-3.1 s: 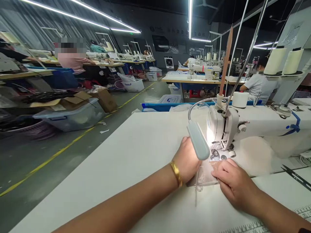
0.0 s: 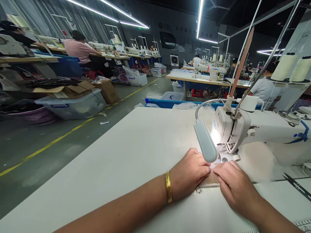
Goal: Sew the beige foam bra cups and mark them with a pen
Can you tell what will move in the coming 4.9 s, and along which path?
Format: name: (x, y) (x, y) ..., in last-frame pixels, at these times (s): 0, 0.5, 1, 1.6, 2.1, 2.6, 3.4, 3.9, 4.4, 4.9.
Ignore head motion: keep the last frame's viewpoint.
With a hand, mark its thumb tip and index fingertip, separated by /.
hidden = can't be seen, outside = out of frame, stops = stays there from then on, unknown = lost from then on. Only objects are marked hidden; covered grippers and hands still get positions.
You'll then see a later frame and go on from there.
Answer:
sheer beige fabric cup piece: (211, 171) (212, 169) (213, 165) (212, 162) hidden hidden hidden hidden hidden hidden
sheer beige fabric cup piece: hidden hidden hidden hidden hidden hidden hidden (240, 190) (218, 176) (220, 176)
right hand: (224, 177)/(212, 174) (224, 177)/(213, 177) (224, 170)/(215, 166) (226, 169)/(221, 164) (225, 176)/(216, 176) (261, 184)/(251, 175) (257, 177)/(255, 179) (248, 201)/(243, 204) (238, 197)/(231, 196) (235, 205)/(230, 213)

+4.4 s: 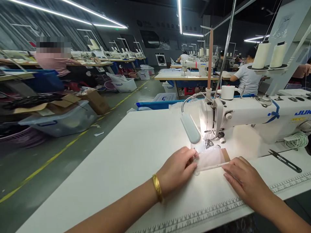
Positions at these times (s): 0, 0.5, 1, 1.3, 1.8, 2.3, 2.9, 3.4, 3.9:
sheer beige fabric cup piece: (210, 160) (211, 159) (207, 177) (206, 169) (206, 164) stops
left hand: (195, 164)/(197, 163) (202, 164)/(200, 170) (201, 162)/(196, 167) (204, 160)/(200, 164) (203, 155)/(198, 160) (204, 155)/(199, 161) (205, 156)/(201, 161) (205, 156)/(200, 162) (206, 157)/(200, 159)
right hand: (227, 173)/(222, 174) (225, 179)/(221, 186) (204, 170)/(205, 171) (205, 164)/(207, 166) (207, 161)/(210, 161) (208, 159)/(210, 162) (208, 158)/(210, 162) stops

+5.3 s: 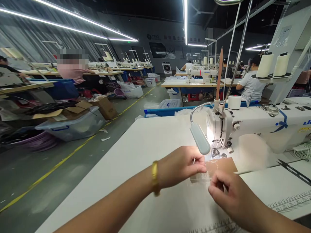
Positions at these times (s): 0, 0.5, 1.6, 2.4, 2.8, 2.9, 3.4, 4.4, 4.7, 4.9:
sheer beige fabric cup piece: (205, 183) (207, 175) (210, 168) (211, 167) (212, 165) (212, 165) (213, 164) (214, 158) (214, 157) (208, 158)
left hand: (207, 170)/(198, 174) (214, 166)/(207, 162) (212, 164)/(210, 160) unknown
right hand: (212, 189)/(219, 197) (223, 171)/(216, 174) (222, 169)/(213, 169) (220, 169)/(212, 167) (222, 169)/(213, 169) (223, 169)/(214, 171) (225, 170)/(215, 171) (224, 160)/(218, 157) (224, 161)/(219, 154) (223, 168)/(217, 169)

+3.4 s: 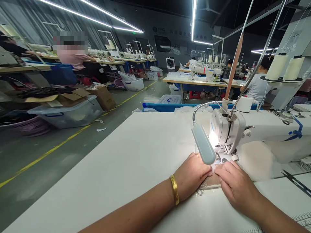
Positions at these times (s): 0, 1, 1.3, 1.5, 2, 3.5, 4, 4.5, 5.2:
sheer beige fabric cup piece: (213, 170) (215, 164) (215, 163) (208, 163) hidden hidden hidden hidden hidden
sheer beige fabric cup piece: hidden hidden hidden hidden hidden (220, 191) (214, 191) (207, 190) (213, 190)
left hand: (210, 169)/(207, 178) (209, 162)/(210, 166) (209, 161)/(211, 164) (209, 159)/(209, 160) (203, 156)/(206, 151) (208, 194)/(204, 195) unknown
right hand: (226, 178)/(215, 178) (226, 167)/(220, 162) (226, 168)/(221, 160) (224, 177)/(217, 177) (258, 163)/(255, 165) unknown

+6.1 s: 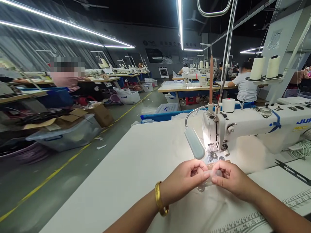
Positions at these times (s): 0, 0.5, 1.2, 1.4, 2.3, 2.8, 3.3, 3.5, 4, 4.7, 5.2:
sheer beige fabric cup piece: (210, 189) (211, 185) (213, 184) (213, 183) (213, 184) (213, 183) (208, 201) (204, 192) (209, 181) (209, 176) (210, 175)
left hand: (212, 175)/(206, 179) (211, 172)/(205, 177) (211, 171)/(204, 183) (211, 170)/(201, 184) (211, 172)/(201, 186) (211, 171)/(206, 182) (207, 186)/(204, 195) (203, 180)/(197, 186) (211, 169)/(206, 167) (210, 177)/(210, 173) (207, 175)/(210, 172)
right hand: (210, 180)/(214, 179) (212, 173)/(215, 174) (214, 170)/(216, 172) (214, 169)/(218, 173) (214, 171)/(218, 173) (216, 169)/(220, 172) (218, 191)/(224, 192) (214, 198)/(219, 201) (221, 172)/(219, 176) (226, 178)/(214, 181) (225, 177)/(212, 176)

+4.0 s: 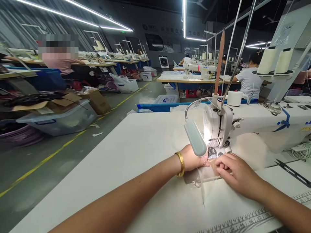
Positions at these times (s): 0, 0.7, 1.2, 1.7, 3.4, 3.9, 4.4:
sheer beige fabric cup piece: (206, 177) (207, 172) (208, 172) (207, 171) (208, 167) (208, 165) (208, 163)
left hand: (209, 165)/(204, 163) (208, 173)/(208, 169) (204, 171)/(208, 168) (203, 171)/(207, 168) (204, 166)/(207, 168) (206, 170)/(207, 173) (204, 163)/(205, 169)
right hand: (220, 169)/(217, 173) (225, 176)/(211, 177) (224, 174)/(210, 173) (223, 175)/(209, 173) (218, 168)/(208, 163) (221, 171)/(212, 174) (221, 173)/(209, 171)

